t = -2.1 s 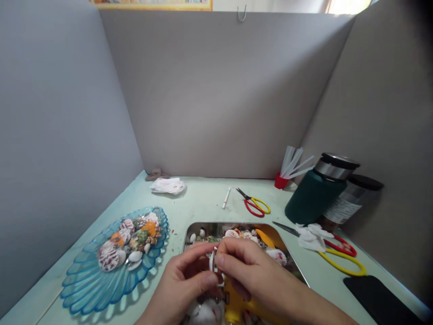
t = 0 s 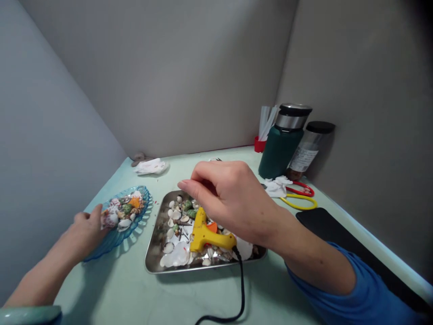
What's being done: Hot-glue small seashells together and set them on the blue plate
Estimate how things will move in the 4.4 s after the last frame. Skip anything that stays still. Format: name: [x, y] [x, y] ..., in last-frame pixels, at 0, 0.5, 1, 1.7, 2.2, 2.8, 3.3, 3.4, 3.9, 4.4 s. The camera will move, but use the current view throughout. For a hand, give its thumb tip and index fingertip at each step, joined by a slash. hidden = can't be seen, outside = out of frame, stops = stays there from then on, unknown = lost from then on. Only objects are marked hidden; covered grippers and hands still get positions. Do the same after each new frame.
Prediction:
yellow hot glue gun: [202, 234] [202, 234] [202, 234] [201, 233] [213, 201] [214, 182] [221, 175] stops
green turban shell: hidden hidden hidden hidden [190, 237] [190, 237] [183, 245] [188, 255] stops
left hand: [109, 219]/[100, 207] [161, 236]/[172, 222] unknown
right hand: [184, 183]/[203, 197] [184, 185]/[203, 200] [189, 181]/[207, 193] [211, 246]/[209, 229] [215, 211]/[210, 198] [211, 204]/[212, 185] [217, 197]/[216, 193] stops

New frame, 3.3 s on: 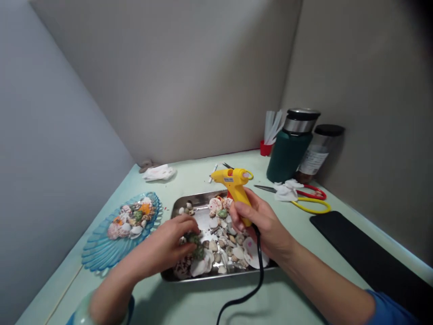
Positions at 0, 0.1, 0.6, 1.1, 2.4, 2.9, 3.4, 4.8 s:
green turban shell: [198, 252] [204, 260] stops
left hand: [194, 240]/[200, 237] [190, 248]/[197, 241] [201, 233]/[204, 233] [195, 227]/[198, 228] [189, 233]/[193, 232] [199, 226]/[206, 219] [191, 233]/[201, 225] [199, 222]/[203, 217]
right hand: [234, 202]/[231, 199] [236, 202]/[234, 200] [235, 202]/[232, 199] [235, 203]/[233, 198] [232, 208]/[232, 205] [233, 210]/[236, 209] [232, 212]/[232, 210] [229, 202]/[228, 197]

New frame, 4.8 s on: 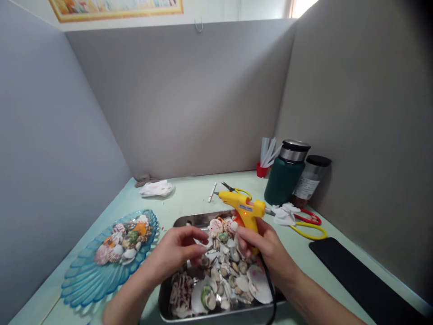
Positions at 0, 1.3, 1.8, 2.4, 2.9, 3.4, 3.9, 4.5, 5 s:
yellow hot glue gun: [246, 208] [218, 206] [221, 205] [222, 224] [221, 238] [220, 243] [218, 248] stops
small silver metal clip: [203, 246] [200, 235] [201, 232] [185, 218] [189, 220] stops
left hand: [204, 247]/[206, 241] [197, 232]/[200, 236] [200, 233]/[201, 235] [185, 222]/[185, 225] [188, 224]/[188, 227] stops
right hand: [237, 227]/[234, 221] [203, 226]/[205, 218] [205, 221]/[208, 214] [212, 235]/[215, 234] [218, 246]/[212, 238] [221, 251]/[213, 240] stops

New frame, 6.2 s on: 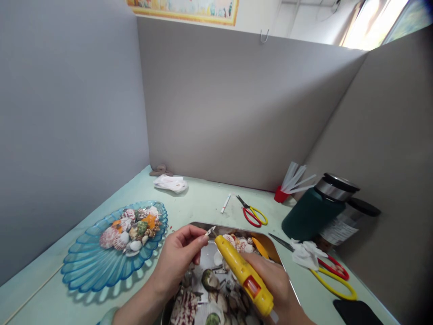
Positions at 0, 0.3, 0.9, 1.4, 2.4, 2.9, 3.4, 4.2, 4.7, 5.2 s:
yellow hot glue gun: [244, 274] [244, 275] [242, 273] [242, 273] [253, 230] [259, 223] [255, 224] [243, 237] [242, 236] [240, 234]
small silver metal clip: [210, 231] [210, 231] [209, 232] [209, 232] [224, 249] [236, 240] [233, 241] [227, 247] [226, 251] hidden
green turban shell with white opening: [210, 280] [210, 280] [210, 280] [210, 280] [210, 280] [214, 264] [218, 249] [219, 245] stops
left hand: [210, 235]/[207, 238] [209, 235]/[208, 238] [210, 235]/[208, 239] [209, 235]/[208, 239] [224, 252]/[220, 255] [207, 279]/[221, 279] [223, 256]/[223, 245] [222, 256]/[219, 241] [220, 256]/[223, 243] [219, 255]/[225, 243]
right hand: [245, 284]/[237, 261] [244, 286]/[236, 262] [245, 283]/[237, 262] [244, 280]/[236, 260] [228, 245]/[231, 233] [238, 235]/[239, 227] [236, 235]/[237, 228] [229, 249]/[231, 244] [229, 249]/[229, 239] [227, 246]/[227, 235]

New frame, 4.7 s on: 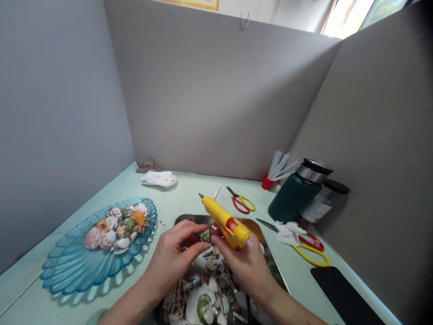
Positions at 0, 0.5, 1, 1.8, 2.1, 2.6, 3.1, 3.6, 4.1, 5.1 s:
yellow hot glue gun: [226, 222] [225, 220] [226, 220] [229, 219] [230, 219] [232, 218] [241, 215] [236, 222] [231, 237] [236, 228]
small silver metal clip: [212, 237] hidden hidden hidden hidden hidden hidden [207, 243] [204, 247] [207, 236]
right hand: [214, 235]/[214, 227] [213, 233]/[213, 223] [214, 234]/[213, 223] [213, 231]/[215, 225] [214, 230]/[216, 225] [214, 228]/[216, 224] [219, 226]/[221, 220] [215, 235]/[219, 225] [212, 242]/[215, 227] [215, 238]/[217, 225]

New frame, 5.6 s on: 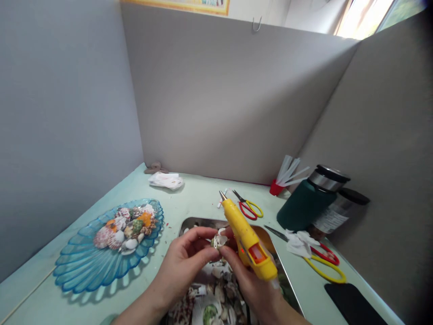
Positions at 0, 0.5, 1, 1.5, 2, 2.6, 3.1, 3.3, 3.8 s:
yellow hot glue gun: [248, 240] [248, 240] [247, 239] [247, 231] [250, 231] [245, 233] [243, 234] [244, 233] [239, 228]
green turban shell with white opening: [219, 241] [219, 241] [219, 240] [216, 236] [212, 233] [216, 238] [211, 235] [211, 234] [216, 253]
left hand: [220, 248]/[218, 236] [220, 248]/[219, 236] [220, 246]/[218, 235] [216, 244]/[215, 234] [210, 237]/[215, 221] [217, 241]/[221, 229] [212, 236]/[215, 227] [210, 234]/[213, 223] [217, 254]/[223, 242]
right hand: [225, 246]/[228, 235] [225, 247]/[226, 237] [224, 247]/[226, 233] [226, 242]/[225, 227] [230, 237]/[231, 220] [226, 243]/[227, 233] stops

